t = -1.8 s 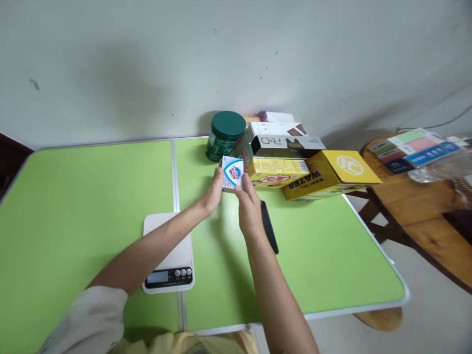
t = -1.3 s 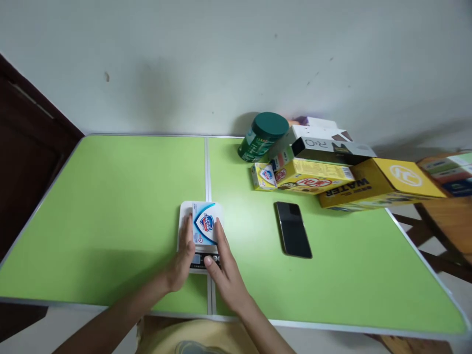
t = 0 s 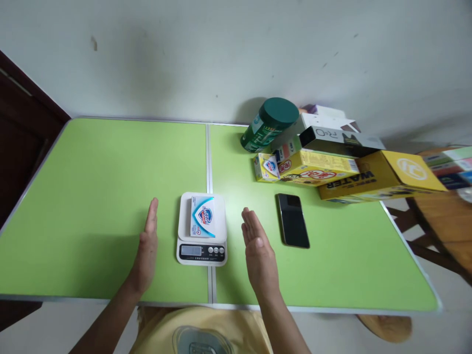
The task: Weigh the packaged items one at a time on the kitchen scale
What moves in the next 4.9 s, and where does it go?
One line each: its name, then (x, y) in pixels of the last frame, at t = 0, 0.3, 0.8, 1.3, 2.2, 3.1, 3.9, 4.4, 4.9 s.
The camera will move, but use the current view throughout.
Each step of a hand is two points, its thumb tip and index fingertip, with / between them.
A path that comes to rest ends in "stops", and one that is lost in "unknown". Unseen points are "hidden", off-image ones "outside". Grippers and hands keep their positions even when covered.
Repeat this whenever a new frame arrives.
white and blue soap box: (203, 217) (203, 217) (203, 218) (161, 175) (131, 127) (131, 121) stops
yellow soap box: (266, 167) (266, 167) (266, 167) (266, 167) (266, 167) (266, 167) (263, 173) (257, 179) (207, 218)
left hand: (139, 229)/(152, 200) (147, 228)/(164, 200) (177, 225)/(188, 203) (146, 186)/(151, 171) (118, 127)/(128, 121) (208, 160)/(220, 153) (261, 152)/(262, 153) (247, 175)/(245, 168) (181, 234)/(186, 214)
right hand: (257, 236)/(250, 212) (253, 235)/(243, 212) (222, 230)/(220, 209) (165, 181)/(172, 160) (140, 121)/(140, 116) (247, 163)/(240, 155) (277, 185)/(275, 179) (278, 196)/(274, 182) (228, 247)/(226, 217)

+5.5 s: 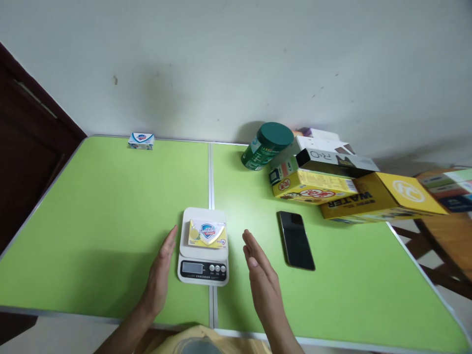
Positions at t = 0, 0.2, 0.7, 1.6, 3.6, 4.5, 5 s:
yellow soap box: (207, 234) (207, 234) (207, 234) (207, 234) (138, 132) stops
green round jar: (266, 146) (266, 146) (266, 146) (266, 146) (266, 146) (266, 144) (248, 175)
left hand: (163, 248)/(174, 228) (166, 247)/(177, 227) (164, 246)/(180, 228) (173, 244)/(179, 223) (126, 131)/(129, 128) (260, 151)/(259, 124) (242, 195)/(230, 156)
right hand: (250, 256)/(247, 235) (245, 255)/(242, 233) (246, 255)/(241, 235) (236, 253)/(233, 233) unknown

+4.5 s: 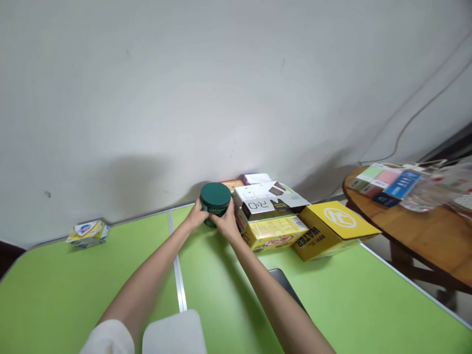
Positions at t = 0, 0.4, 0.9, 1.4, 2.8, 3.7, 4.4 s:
green round jar: (215, 204) (198, 258) outside (167, 342) stops
white kitchen scale: (174, 337) (174, 337) (174, 337) (174, 337) outside outside outside
left hand: (210, 215)/(202, 189) (185, 307)/(170, 247) outside outside outside outside outside
right hand: (209, 212)/(227, 192) (189, 293)/(203, 242) outside/(178, 324) outside/(212, 329) outside/(190, 351) outside outside

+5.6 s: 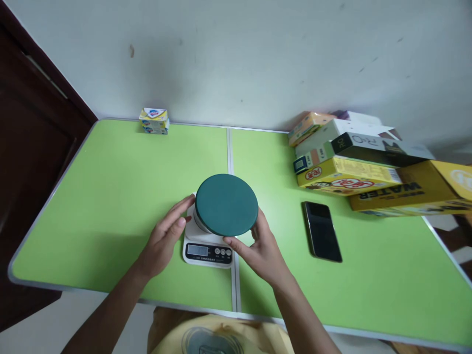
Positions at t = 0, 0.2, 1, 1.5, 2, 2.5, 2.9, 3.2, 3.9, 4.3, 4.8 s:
green round jar: (224, 207) (226, 209) (184, 111) (168, 110) stops
yellow snack box: (347, 177) (347, 177) (347, 177) (347, 177) (347, 177) (347, 177) (349, 173) (347, 173) (278, 178) (221, 208) (218, 209)
left hand: (182, 218)/(191, 199) (182, 220)/(192, 196) (154, 91)/(172, 97) (138, 89)/(160, 101) (182, 129)/(185, 126) (339, 175)/(339, 174) (364, 171)/(332, 159) (356, 162)/(324, 153) unknown
right hand: (225, 235)/(243, 195) (221, 232)/(242, 193) (180, 118)/(192, 97) (167, 119)/(177, 95) (213, 169)/(216, 144) (321, 226)/(312, 202) (398, 184)/(423, 176) (396, 181)/(419, 174) (337, 223)/(355, 189) (260, 248)/(266, 217) (269, 247)/(273, 222)

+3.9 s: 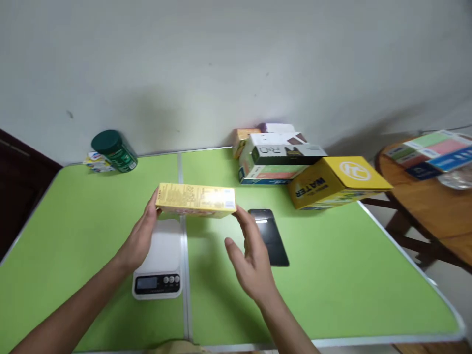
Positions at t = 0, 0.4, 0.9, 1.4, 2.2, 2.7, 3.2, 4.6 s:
yellow snack box: (196, 201) (154, 236) (148, 238) (148, 238) (148, 238) (148, 238) (143, 239) (93, 174)
right hand: (228, 236)/(234, 204) (175, 271)/(176, 240) (187, 268)/(191, 242) (180, 267)/(183, 240) (178, 262)/(182, 236) (177, 258)/(181, 231) (174, 258)/(179, 230) (110, 190)/(113, 166)

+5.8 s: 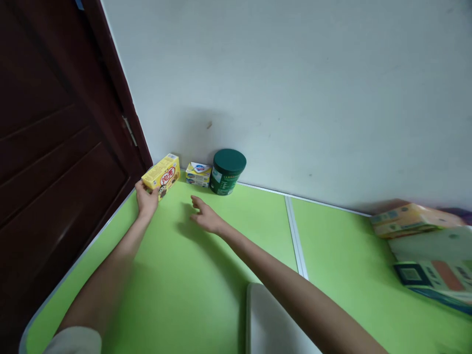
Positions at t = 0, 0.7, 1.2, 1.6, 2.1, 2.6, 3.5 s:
yellow snack box: (162, 175) (174, 173) stops
tall yellow WATER box: outside outside outside outside outside outside (329, 332)
left hand: (158, 189)/(147, 182) (174, 190)/(157, 179) outside/(414, 349) outside outside unknown
right hand: (189, 218)/(189, 196) (231, 253)/(222, 221) outside/(405, 351) outside outside unknown

